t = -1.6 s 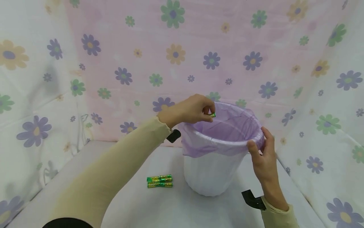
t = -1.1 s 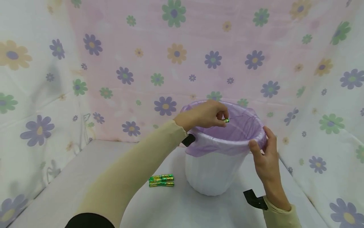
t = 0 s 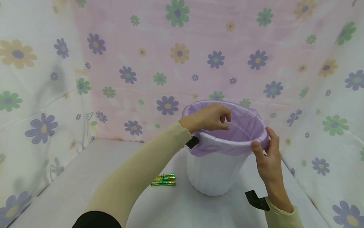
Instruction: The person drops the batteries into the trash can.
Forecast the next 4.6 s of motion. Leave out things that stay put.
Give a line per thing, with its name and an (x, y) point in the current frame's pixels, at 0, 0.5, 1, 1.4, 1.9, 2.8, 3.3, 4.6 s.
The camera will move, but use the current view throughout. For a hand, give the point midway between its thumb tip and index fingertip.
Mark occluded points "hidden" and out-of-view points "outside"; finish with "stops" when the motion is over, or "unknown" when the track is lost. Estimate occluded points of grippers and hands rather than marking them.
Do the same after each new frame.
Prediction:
left hand: (225, 126) (223, 125) (208, 124) (190, 124) (174, 138) (172, 170) (171, 180) (170, 187)

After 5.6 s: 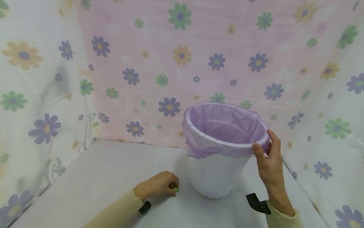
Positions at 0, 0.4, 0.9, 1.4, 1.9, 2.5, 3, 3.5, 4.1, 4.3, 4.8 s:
green and gold battery: (175, 189) (175, 188) (174, 180) (172, 169) (170, 148) (181, 122) (205, 114) (222, 119) (229, 125) (230, 125) hidden
left hand: (173, 193) (173, 191) (171, 184) (170, 173) (168, 152) (178, 125) (201, 119) (217, 123) (225, 129) stops

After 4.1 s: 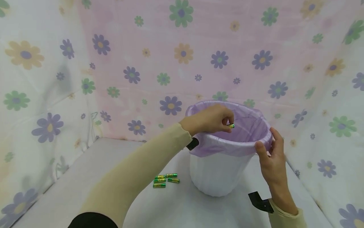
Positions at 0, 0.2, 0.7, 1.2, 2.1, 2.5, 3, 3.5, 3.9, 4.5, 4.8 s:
left hand: (227, 129) (227, 130) (228, 130) (228, 129) (199, 124) (184, 131) (178, 148) (175, 164) (171, 174) (163, 184) (160, 188)

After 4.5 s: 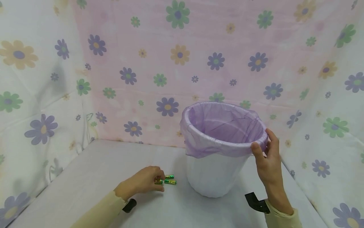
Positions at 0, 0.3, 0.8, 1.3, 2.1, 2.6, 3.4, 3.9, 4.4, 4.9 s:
green and gold battery: (158, 187) (159, 187) (158, 189) (160, 193) (159, 190) (159, 170) (173, 140) (190, 121) (211, 122) (224, 125)
left hand: (160, 186) (157, 189) (157, 192) (158, 196) (158, 193) (157, 174) (170, 143) (187, 125) (207, 125) (220, 129)

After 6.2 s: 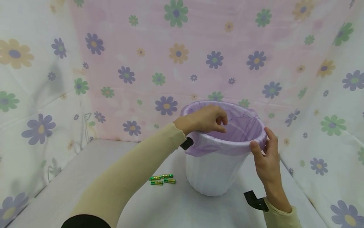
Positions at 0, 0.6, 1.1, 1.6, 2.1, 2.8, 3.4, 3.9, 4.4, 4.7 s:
left hand: (221, 129) (207, 124) (189, 124) (175, 133) (166, 152) (159, 178) (159, 184) (159, 187) stops

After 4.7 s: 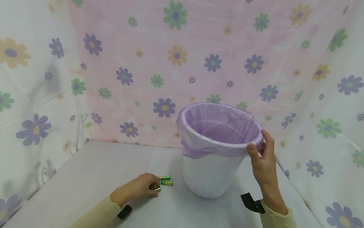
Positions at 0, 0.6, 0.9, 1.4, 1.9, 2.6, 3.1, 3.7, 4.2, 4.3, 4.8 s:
green and gold battery: (157, 189) (155, 179) (156, 165) (165, 142) (174, 118) (208, 110) (221, 117) (223, 124) (218, 135) hidden hidden
left hand: (155, 192) (154, 181) (154, 169) (162, 146) (171, 122) (204, 114) (217, 122) (218, 128) stops

